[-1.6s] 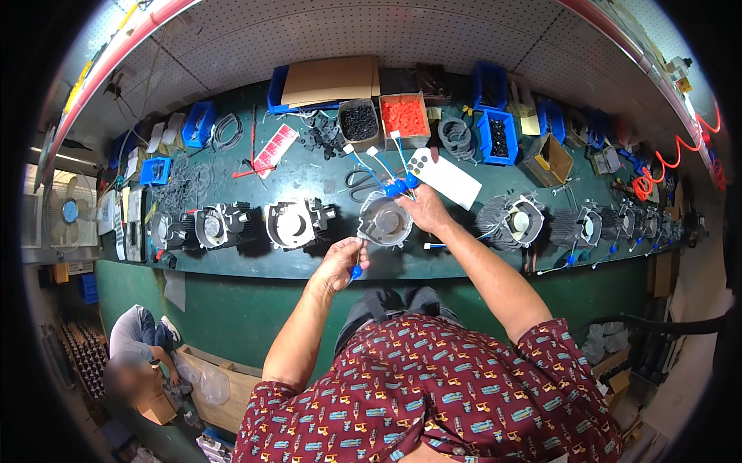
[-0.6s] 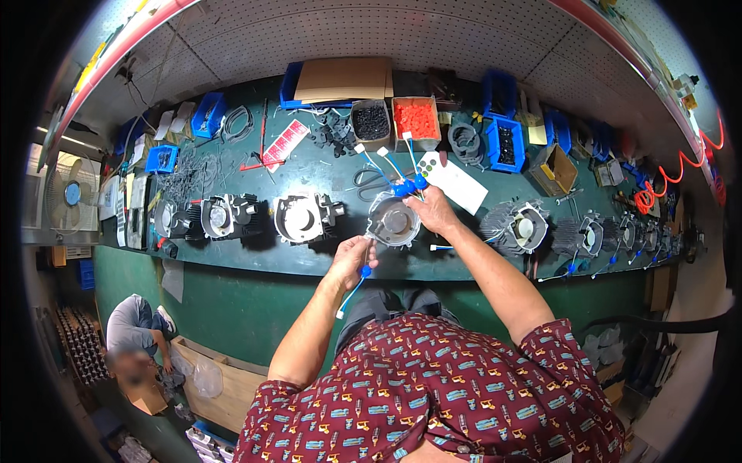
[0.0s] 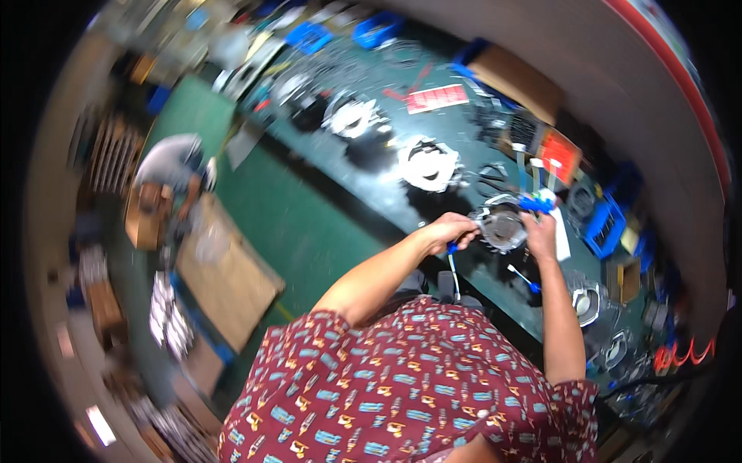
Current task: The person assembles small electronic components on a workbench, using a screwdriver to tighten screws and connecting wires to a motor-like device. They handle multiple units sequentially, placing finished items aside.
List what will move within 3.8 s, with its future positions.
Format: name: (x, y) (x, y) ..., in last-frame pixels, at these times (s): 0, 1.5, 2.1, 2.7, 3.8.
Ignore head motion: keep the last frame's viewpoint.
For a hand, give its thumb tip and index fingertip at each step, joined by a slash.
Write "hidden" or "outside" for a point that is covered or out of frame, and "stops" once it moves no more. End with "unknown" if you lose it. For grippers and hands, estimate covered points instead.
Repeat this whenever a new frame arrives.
bunch of blue-capped sensor cables: (538, 206) (530, 188) (531, 186) (537, 182) (493, 231)
blue-capped sensor cable with white plug: (452, 248) (440, 216) hidden hidden (450, 249)
left hand: (477, 225)/(476, 235) (478, 223)/(474, 221) (480, 223)/(474, 221) (477, 227)/(474, 220) (430, 247)/(422, 248)
right hand: (523, 214)/(523, 204) (518, 202)/(521, 190) (519, 201)/(522, 188) (530, 192)/(531, 181) (475, 246)/(472, 242)

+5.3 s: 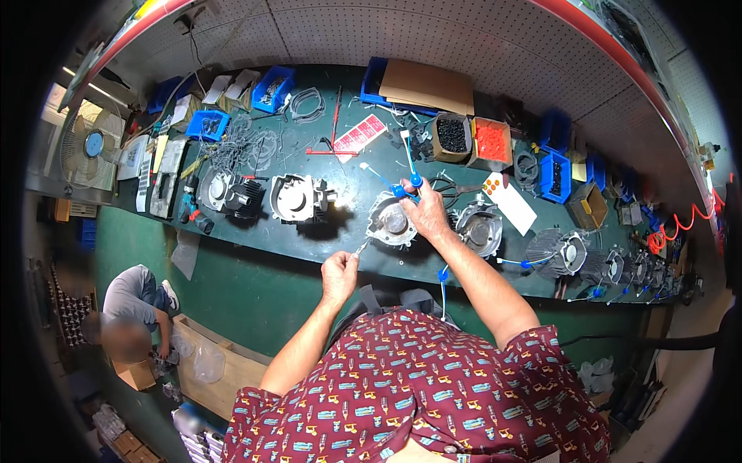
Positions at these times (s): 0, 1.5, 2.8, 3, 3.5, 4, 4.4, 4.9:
blue-capped sensor cable with white plug: (355, 256) hidden (327, 268) (357, 268) (364, 270) (355, 275) (343, 270) (329, 263)
left hand: (355, 254)/(352, 264) (370, 240)/(366, 245) (370, 238)/(366, 240) (369, 239)/(370, 245) (370, 239)/(369, 245) (371, 240)/(373, 245) (370, 239)/(364, 242) (370, 240)/(364, 239)

